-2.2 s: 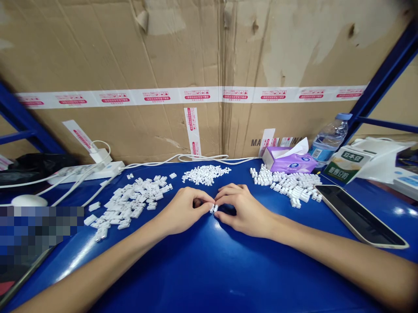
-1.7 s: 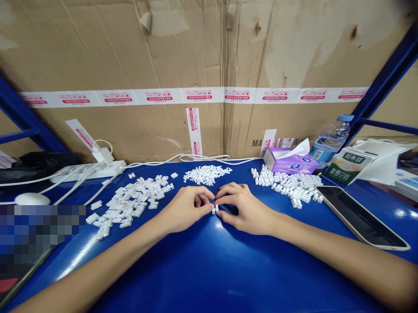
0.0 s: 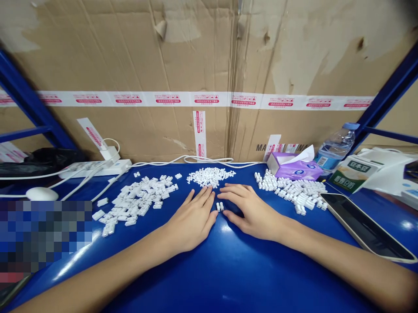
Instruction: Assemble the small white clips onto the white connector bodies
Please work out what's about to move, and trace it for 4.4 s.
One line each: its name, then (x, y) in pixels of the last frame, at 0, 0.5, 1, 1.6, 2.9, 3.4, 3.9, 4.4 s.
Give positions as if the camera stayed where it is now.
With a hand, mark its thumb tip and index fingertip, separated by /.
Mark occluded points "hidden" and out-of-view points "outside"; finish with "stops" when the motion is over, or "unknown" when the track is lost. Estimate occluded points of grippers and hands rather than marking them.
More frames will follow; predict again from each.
white connector body: (219, 207) (237, 201) (267, 191) hidden hidden hidden hidden hidden
left hand: (218, 212)/(218, 194) (222, 219)/(218, 194) (222, 219)/(218, 195) (220, 218)/(217, 194) (189, 185)/(195, 184) (218, 213)/(222, 213) (215, 211)/(221, 204) (195, 190)/(198, 192)
right hand: (225, 212)/(216, 198) (242, 203)/(242, 206) (274, 188)/(270, 192) (221, 223)/(220, 193) stops

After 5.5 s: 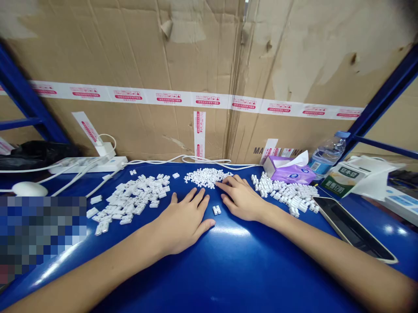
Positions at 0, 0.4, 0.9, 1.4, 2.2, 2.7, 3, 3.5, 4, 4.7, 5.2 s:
small white clip: hidden (219, 188) (230, 195) (231, 201) (229, 200) (229, 206) (226, 204) (223, 204) (218, 206) stops
small white clip: hidden hidden hidden (231, 202) (228, 211) stops
left hand: (213, 221)/(210, 198) (216, 212)/(213, 205) (216, 212)/(216, 209) (216, 212)/(216, 211) stops
right hand: (222, 196)/(214, 186) (223, 192)/(220, 193) (235, 199)/(228, 196) (237, 205)/(225, 193) (235, 202)/(226, 201) (232, 203)/(227, 208) (231, 202)/(221, 205) (228, 205)/(222, 210) (224, 208)/(218, 213) stops

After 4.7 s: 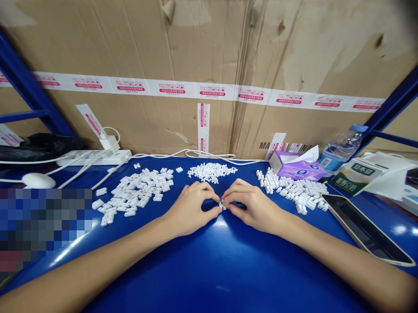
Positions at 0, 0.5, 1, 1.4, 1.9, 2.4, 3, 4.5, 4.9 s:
small white clip: (232, 206) (232, 206) (232, 206) (232, 206) (232, 206) (232, 206) (232, 206) (222, 213) (219, 207)
left hand: (222, 207)/(223, 207) (222, 208)/(222, 208) (222, 208)/(222, 209) (222, 208)/(222, 208) (222, 208)/(222, 208) (222, 208)/(222, 208) (222, 210)/(222, 204) (216, 214)/(224, 218) (218, 203)/(221, 207)
right hand: (226, 205)/(222, 211) (227, 205)/(224, 208) (228, 205)/(223, 209) (228, 205)/(224, 209) (227, 208)/(223, 213) (228, 211)/(223, 209) (238, 202)/(230, 202) (227, 213)/(224, 203) (225, 213)/(222, 208)

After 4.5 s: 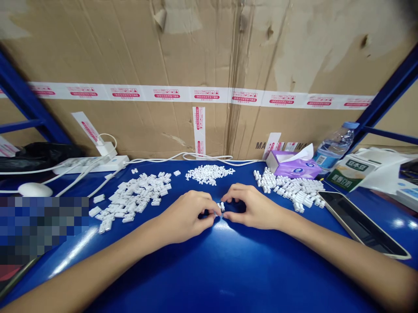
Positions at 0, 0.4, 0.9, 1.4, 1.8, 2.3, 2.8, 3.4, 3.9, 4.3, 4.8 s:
white connector body: (221, 207) (219, 209) (218, 210) (219, 211) (220, 206) (219, 202) (219, 198) (219, 198) (219, 198) (219, 198) (228, 200)
left hand: (214, 216)/(223, 219) (216, 206)/(219, 209) (217, 207)/(219, 211) (218, 208)/(222, 212) (218, 206)/(222, 207) (215, 204)/(220, 203) (217, 210)/(214, 192) (205, 210)/(209, 191) (205, 210)/(208, 190) stops
right hand: (225, 215)/(222, 205) (223, 215)/(220, 210) (222, 216)/(220, 212) (222, 216)/(219, 213) (223, 210)/(221, 208) (223, 207)/(220, 203) (223, 206)/(222, 187) (228, 220)/(227, 185) (229, 221)/(224, 186) (226, 220)/(225, 187) (230, 201)/(227, 201)

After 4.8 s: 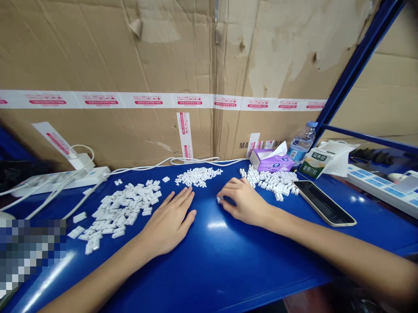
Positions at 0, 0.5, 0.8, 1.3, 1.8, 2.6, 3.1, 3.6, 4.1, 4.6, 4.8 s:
white connector body: (219, 199) (252, 188) (252, 187) (252, 187) (252, 187) (252, 187) (252, 187) (252, 187) (252, 187) hidden hidden
white connector body: hidden hidden hidden hidden (155, 196) (176, 205) (202, 203) (206, 201) stops
left hand: (195, 211)/(197, 193) (196, 211)/(196, 193) (196, 211)/(197, 193) (196, 212)/(197, 195) (153, 198)/(155, 199) (174, 204)/(178, 207) (199, 205)/(205, 198) (194, 206)/(194, 191) (201, 215)/(200, 197) stops
right hand: (221, 200)/(218, 200) (253, 190)/(245, 186) (217, 207)/(213, 188) (209, 215)/(207, 191) (209, 214)/(208, 191) (209, 214)/(208, 192) (209, 214)/(209, 191) (208, 217)/(211, 188) (208, 220)/(211, 190) (214, 188)/(207, 189) (207, 188)/(206, 189)

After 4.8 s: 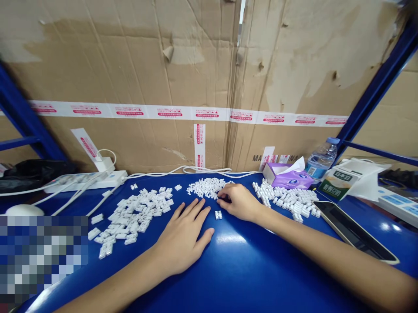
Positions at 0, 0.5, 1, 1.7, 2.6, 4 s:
small white clip: (217, 197) (223, 199) (229, 209) (222, 214) (220, 217) (220, 218)
left hand: (213, 229)/(211, 209) (212, 229)/(211, 209) (213, 229)/(212, 209) (216, 221)/(217, 210) (217, 221)/(219, 217) (217, 221)/(219, 218)
right hand: (219, 200)/(218, 201) (227, 200)/(226, 204) (234, 212)/(233, 216) (224, 218)/(217, 215) (223, 218)/(216, 218) (221, 220)/(214, 220)

